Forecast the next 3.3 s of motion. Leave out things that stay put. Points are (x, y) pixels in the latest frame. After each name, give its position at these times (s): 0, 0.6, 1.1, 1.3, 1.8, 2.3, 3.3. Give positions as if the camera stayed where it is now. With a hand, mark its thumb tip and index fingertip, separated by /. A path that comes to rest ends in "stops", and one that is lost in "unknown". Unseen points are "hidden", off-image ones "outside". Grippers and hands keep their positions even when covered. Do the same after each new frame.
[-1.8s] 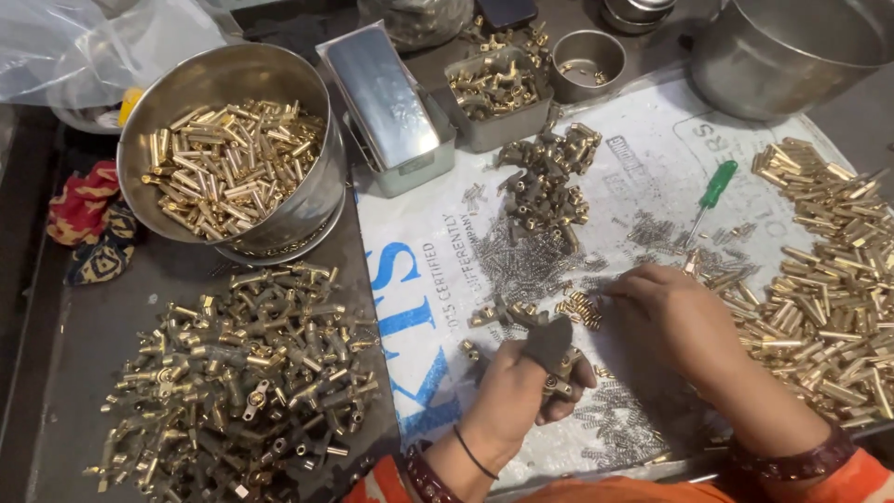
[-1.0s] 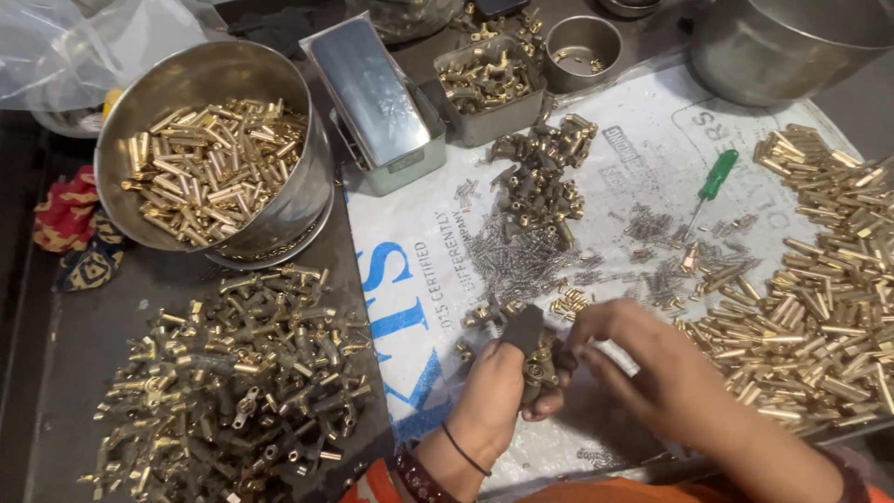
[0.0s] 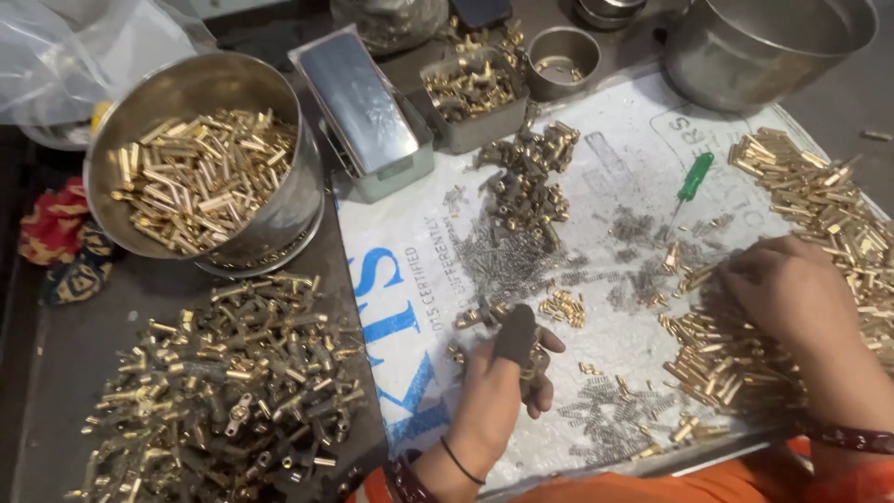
left hand: (519, 323)/(555, 354) (489, 310)/(526, 332) (502, 320)/(539, 342) (495, 314)/(535, 334) (531, 341)/(546, 323) (511, 317)/(533, 325) (534, 350)/(546, 327)
right hand: (730, 277)/(741, 262) (558, 350)/(542, 335) (556, 365)/(533, 341) (553, 367)/(540, 347) (596, 335)/(583, 319) (591, 382)/(588, 364) (558, 386)/(564, 368)

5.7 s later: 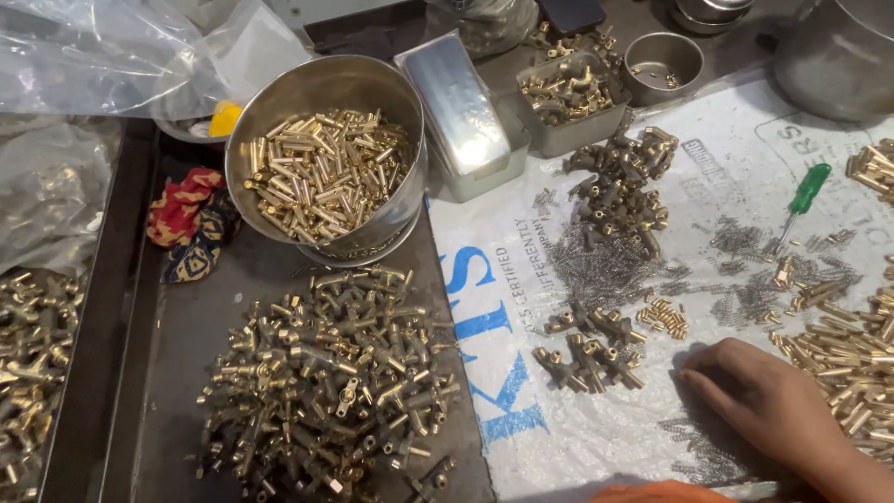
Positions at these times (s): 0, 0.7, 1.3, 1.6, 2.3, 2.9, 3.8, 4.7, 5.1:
grey pneumatic screwdriver: hidden hidden (571, 189) (697, 415) outside (862, 426) outside (862, 427) (876, 438)
brass valve body: hidden hidden hidden hidden hidden hidden (637, 341) (653, 385) (652, 384)
right hand: (683, 379)/(689, 364) (682, 381)/(688, 366) (666, 350)/(682, 211) (656, 458)/(639, 409) outside (752, 449)/(765, 383) (815, 430)/(850, 343) (780, 447)/(779, 380) (787, 457)/(785, 386)

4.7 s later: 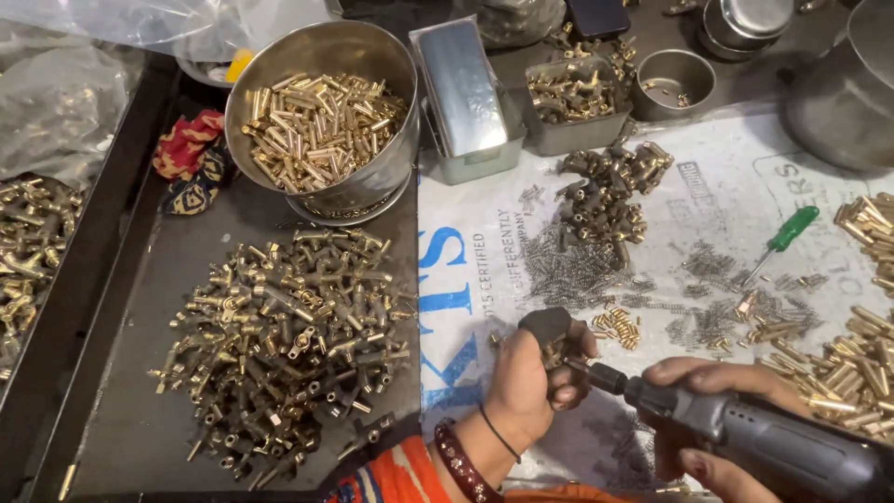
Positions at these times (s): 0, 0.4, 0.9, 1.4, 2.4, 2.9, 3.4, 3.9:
grey pneumatic screwdriver: (761, 439) (770, 449) (766, 391) (765, 393) (773, 459) (809, 465) (783, 442) (777, 413)
brass valve body: (556, 352) (556, 352) (557, 355) (569, 356) (651, 426) (651, 426) hidden hidden
brass valve body: hidden hidden hidden hidden (517, 366) (567, 360) (555, 359) (556, 361)
left hand: (554, 308)/(585, 352) (550, 302)/(583, 348) (546, 315)/(574, 342) (553, 330)/(579, 329) (487, 380)/(513, 347) (568, 321)/(569, 343) (549, 310)/(581, 359) (548, 320)/(583, 345)
right hand: (684, 448)/(697, 385) (686, 455)/(701, 391) (725, 396)/(701, 352) (727, 392)/(696, 349) (681, 481)/(674, 414) (720, 473)/(735, 401) (708, 459)/(714, 390) (727, 431)/(710, 364)

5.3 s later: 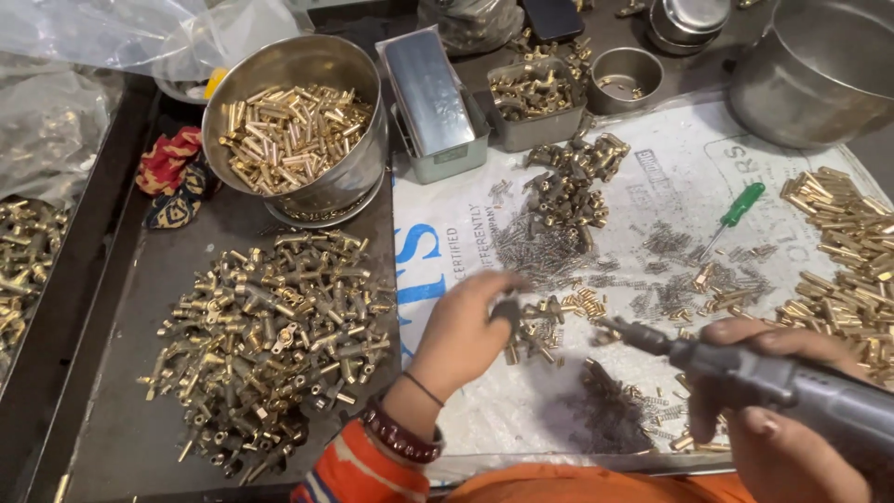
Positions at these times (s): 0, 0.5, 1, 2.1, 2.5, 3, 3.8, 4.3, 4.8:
grey pneumatic screwdriver: (796, 394) (778, 402) (759, 410) (741, 391) (743, 384) (742, 392) (798, 407) (738, 418) (723, 416)
brass valve body: hidden (496, 338) (549, 348) (523, 352) (524, 354) (536, 351) hidden hidden hidden
brass valve body: hidden hidden hidden hidden hidden hidden (541, 328) (540, 355) (533, 344)
left hand: (501, 320)/(526, 290) (481, 362)/(500, 344) (554, 316)/(562, 324) (512, 305)/(556, 322) (512, 313)/(556, 321) (530, 308)/(565, 329) (531, 361)/(553, 326) (541, 319)/(556, 345) (524, 303)/(552, 336)
right hand: (750, 418)/(763, 347) (713, 415)/(722, 350) (688, 430)/(702, 365) (702, 416)/(684, 347) (705, 401)/(683, 344) (698, 420)/(684, 353) (742, 432)/(743, 359) (657, 428)/(662, 371) (656, 437)/(664, 373)

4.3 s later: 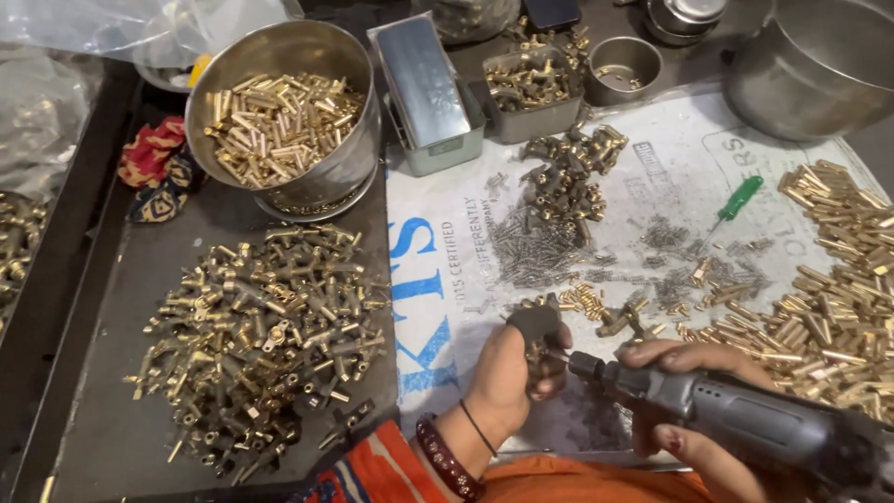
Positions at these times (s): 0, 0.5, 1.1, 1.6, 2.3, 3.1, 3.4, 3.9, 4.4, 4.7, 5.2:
grey pneumatic screwdriver: (747, 419) (731, 417) (737, 374) (738, 370) (737, 385) (737, 434) (746, 419) (728, 437) (731, 394) (733, 384) (736, 385)
brass valve body: (542, 351) (535, 341) (533, 344) (543, 342) (542, 322) hidden hidden hidden hidden hidden hidden
brass valve body: hidden hidden hidden hidden hidden (548, 302) (525, 344) (533, 347) (526, 350) (530, 352) (535, 333)
left hand: (543, 314)/(559, 341) (526, 298)/(555, 332) (514, 306)/(552, 328) (531, 326)/(557, 327) (525, 322)/(550, 326) (549, 313)/(566, 280) (527, 323)/(539, 321) (530, 309)/(550, 349) (519, 307)/(547, 336) (524, 318)/(549, 332) (538, 310)/(554, 323)
right hand: (663, 428)/(669, 370) (661, 437)/(670, 372) (700, 378)/(668, 339) (692, 363)/(665, 335) (675, 394)/(653, 349) (624, 450)/(624, 394) (646, 432)/(661, 371) (644, 443)/(653, 387) (673, 418)/(667, 358) (683, 394)/(667, 342) (673, 402)/(658, 350)

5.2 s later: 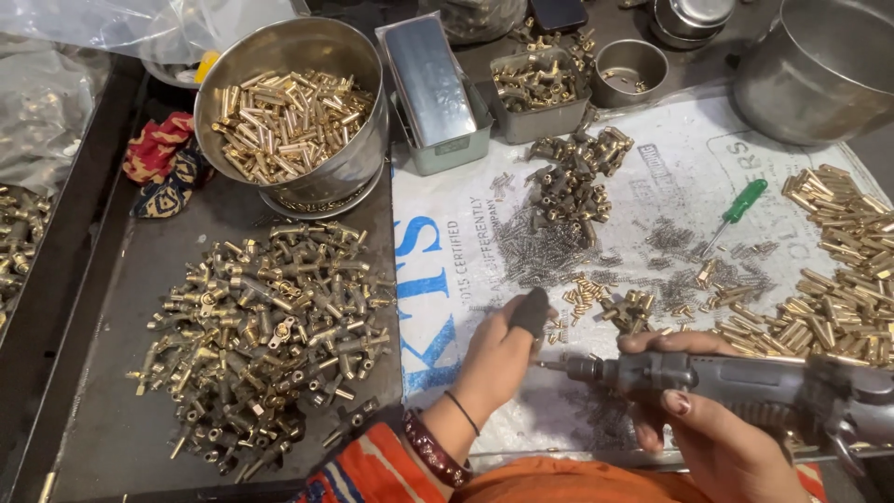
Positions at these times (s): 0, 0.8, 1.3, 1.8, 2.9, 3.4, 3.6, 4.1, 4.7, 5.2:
grey pneumatic screwdriver: (740, 384) (665, 336) (460, 229) (477, 235) (479, 238) stops
bunch of brass valve bodies: (629, 312) (629, 312) (619, 327) (605, 333) (640, 333) (675, 325) (646, 350) (597, 353) (636, 370) (613, 381)
left hand: (542, 309)/(557, 322) (599, 415)/(608, 377) (504, 303)/(503, 299) (511, 312)/(513, 302) (517, 312)/(514, 309) stops
right hand: (678, 401)/(662, 349) (656, 361)/(648, 336) (614, 394)/(616, 310) (593, 369)/(585, 314) (630, 342)/(629, 306) (668, 325)/(665, 309) (608, 359)/(603, 329) (571, 363)/(568, 333) (620, 386)/(613, 345) (598, 407)/(590, 372)

